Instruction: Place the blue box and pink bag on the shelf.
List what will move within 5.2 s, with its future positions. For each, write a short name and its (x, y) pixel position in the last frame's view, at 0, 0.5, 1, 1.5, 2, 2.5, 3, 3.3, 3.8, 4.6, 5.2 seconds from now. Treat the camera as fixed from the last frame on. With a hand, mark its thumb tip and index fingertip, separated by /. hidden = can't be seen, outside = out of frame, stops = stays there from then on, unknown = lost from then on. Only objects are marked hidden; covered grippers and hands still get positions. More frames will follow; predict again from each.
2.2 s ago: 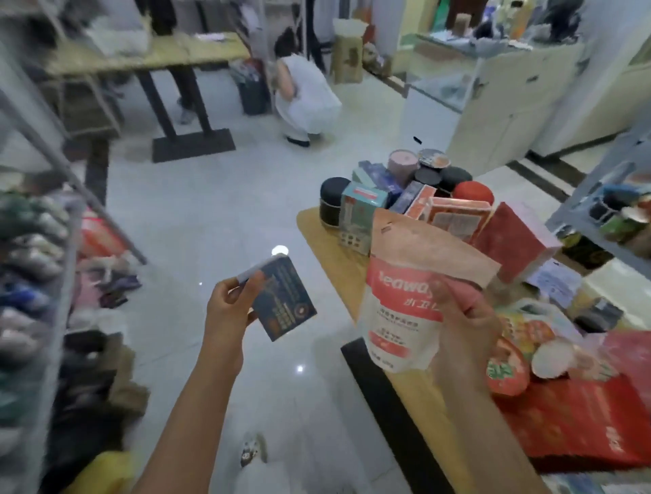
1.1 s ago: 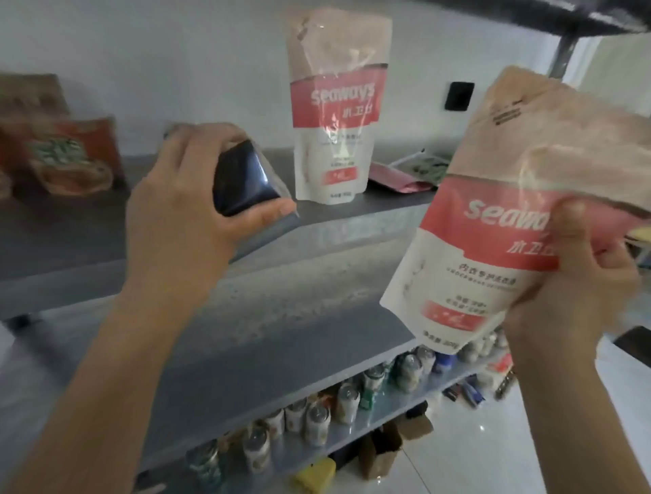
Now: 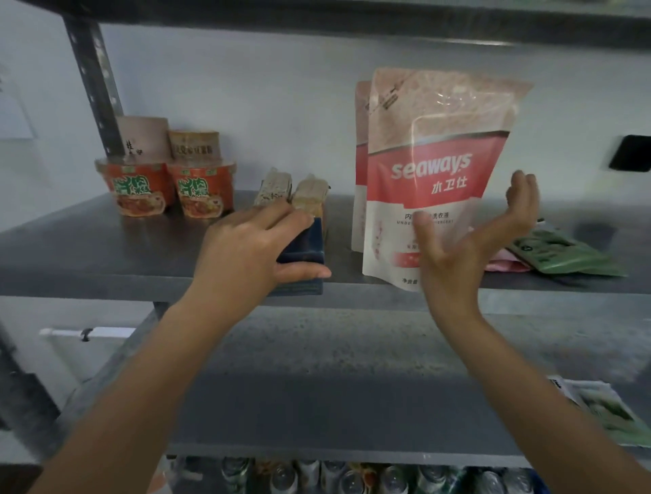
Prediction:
small dark blue box: (299, 250) (300, 251) (285, 251) (219, 246) (204, 238) (233, 228) (217, 230) (232, 245) (286, 245) (339, 248) (331, 243)
pink Seaways detergent pouch: (429, 178) (416, 173) (417, 175) (419, 173) (427, 174) (433, 175) (434, 173) (435, 173) (432, 174) stops
left hand: (331, 265)/(303, 220) (332, 261)/(303, 221) (313, 260)/(289, 219) (242, 246)/(220, 211) (204, 235)/(216, 200) (212, 230)/(228, 201) (218, 223)/(233, 192) (229, 245)/(250, 204) (287, 239)/(298, 202) (336, 240)/(346, 203) (328, 233)/(333, 200)
right hand: (418, 199)/(496, 184) (368, 211)/(432, 167) (367, 282)/(384, 249) (364, 269)/(382, 246) stops

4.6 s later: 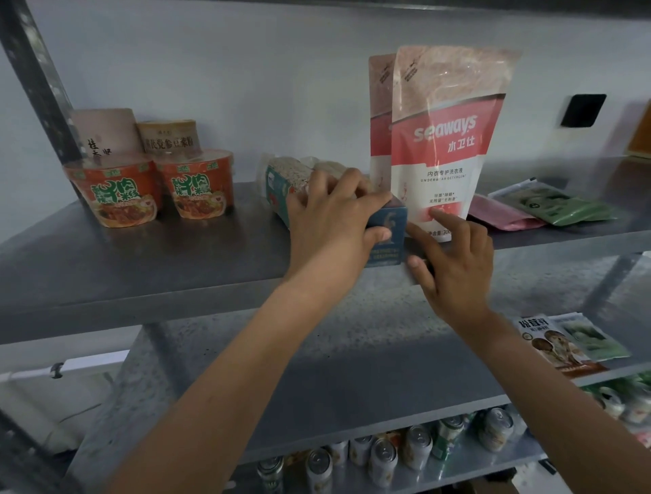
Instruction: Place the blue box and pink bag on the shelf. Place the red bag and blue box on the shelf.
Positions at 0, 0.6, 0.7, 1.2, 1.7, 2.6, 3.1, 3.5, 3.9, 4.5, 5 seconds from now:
small dark blue box: (378, 228) (365, 224) (365, 222) (342, 221) stops
pink Seaways detergent pouch: (444, 143) (443, 142) (443, 142) (443, 144) (444, 161) stops
left hand: (389, 221)/(391, 181) (371, 215)/(371, 180) (370, 215)/(370, 179) (371, 259)/(375, 214) outside unknown
right hand: (412, 245)/(415, 217) (413, 244)/(415, 217) (412, 244)/(414, 217) (414, 249)/(417, 221) outside unknown

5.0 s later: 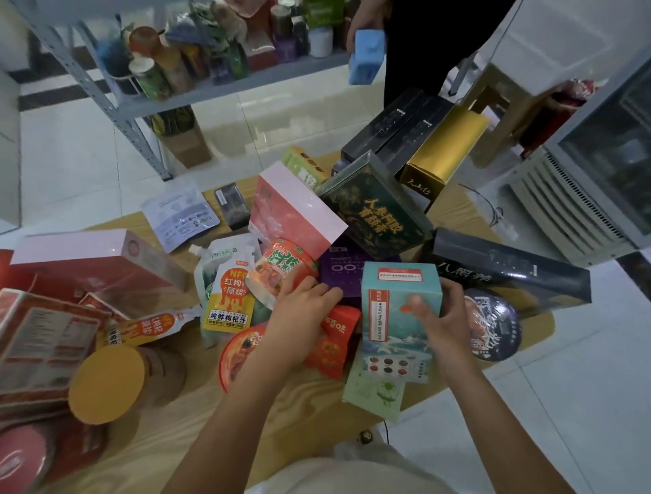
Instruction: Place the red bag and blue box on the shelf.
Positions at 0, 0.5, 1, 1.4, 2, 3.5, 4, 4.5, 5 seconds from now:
red walnut bag: (331, 336) (352, 366) outside hidden hidden hidden hidden hidden hidden
teal box with wave design: (400, 321) (483, 341) outside hidden hidden hidden hidden hidden hidden
left hand: (326, 327)/(340, 297) (348, 401)/(339, 384) unknown
right hand: (404, 296)/(427, 282) (511, 337)/(514, 283) outside unknown

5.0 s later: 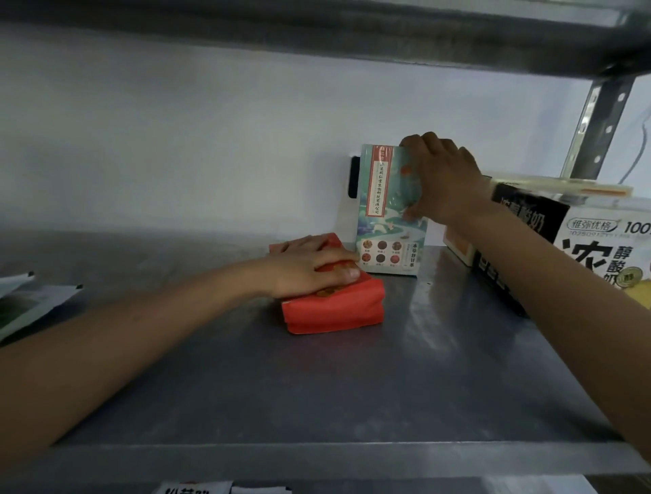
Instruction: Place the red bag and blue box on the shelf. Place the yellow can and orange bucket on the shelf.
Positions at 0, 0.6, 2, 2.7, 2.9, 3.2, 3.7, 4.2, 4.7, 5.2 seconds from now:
red walnut bag: (331, 290) (318, 295) (291, 286) stops
teal box with wave design: (393, 211) (373, 201) (364, 193) stops
left hand: (357, 271)/(363, 254) (348, 277)/(355, 273) outside/(462, 466) unknown
right hand: (404, 217)/(404, 151) (384, 210)/(385, 151) (473, 360)/(502, 293) unknown

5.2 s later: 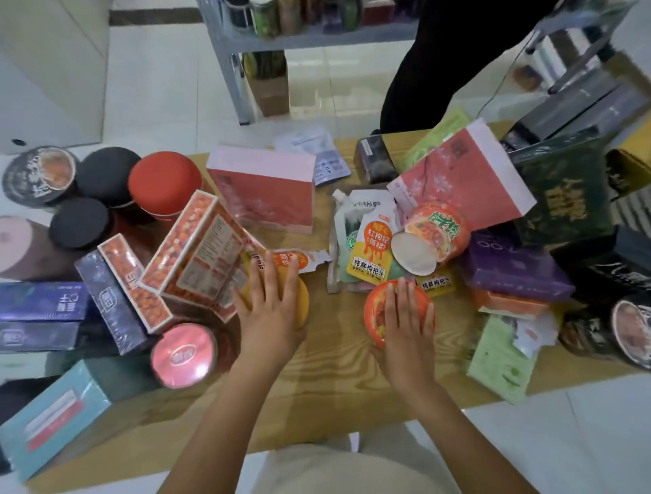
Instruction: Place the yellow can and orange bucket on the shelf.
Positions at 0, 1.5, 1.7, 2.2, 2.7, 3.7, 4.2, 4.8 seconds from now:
yellow-lidded soy powder can: (275, 300) outside outside hidden hidden hidden hidden hidden
orange instant noodle cup: (395, 313) (311, 483) outside hidden hidden hidden hidden hidden
left hand: (312, 325)/(289, 253) outside outside unknown
right hand: (372, 361)/(392, 293) (321, 484)/(255, 445) outside unknown

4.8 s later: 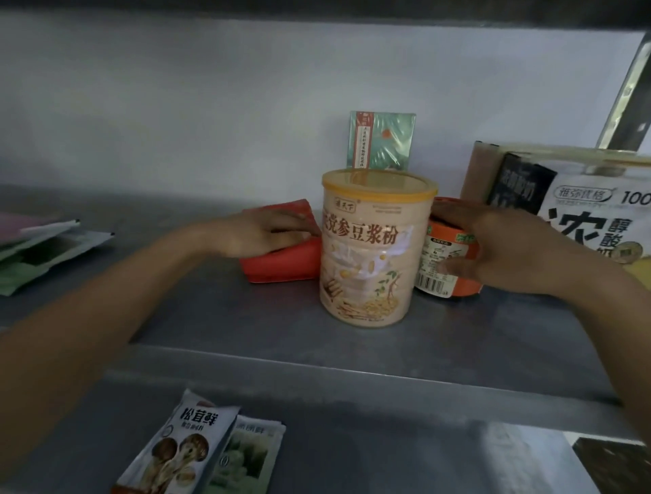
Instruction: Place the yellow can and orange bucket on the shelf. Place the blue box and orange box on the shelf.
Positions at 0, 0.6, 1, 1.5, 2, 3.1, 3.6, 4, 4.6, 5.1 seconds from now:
red walnut bag: (283, 250) (247, 245) (247, 245) (247, 245) (247, 245) hidden hidden hidden hidden hidden
yellow-lidded soy powder can: (372, 247) (370, 251) (345, 219) (345, 210) (352, 206) hidden hidden hidden hidden hidden
orange instant noodle cup: (451, 252) (449, 249) (429, 235) (428, 225) (426, 222) hidden hidden hidden hidden hidden
left hand: (311, 240)/(323, 238) (389, 268)/(430, 162) (354, 229)/(383, 159) (361, 213)/(381, 152) (369, 211)/(386, 145) outside unknown
right hand: (434, 262)/(414, 197) (429, 256)/(407, 197) (418, 244)/(407, 190) (412, 227)/(405, 182) (410, 231)/(416, 176) unknown

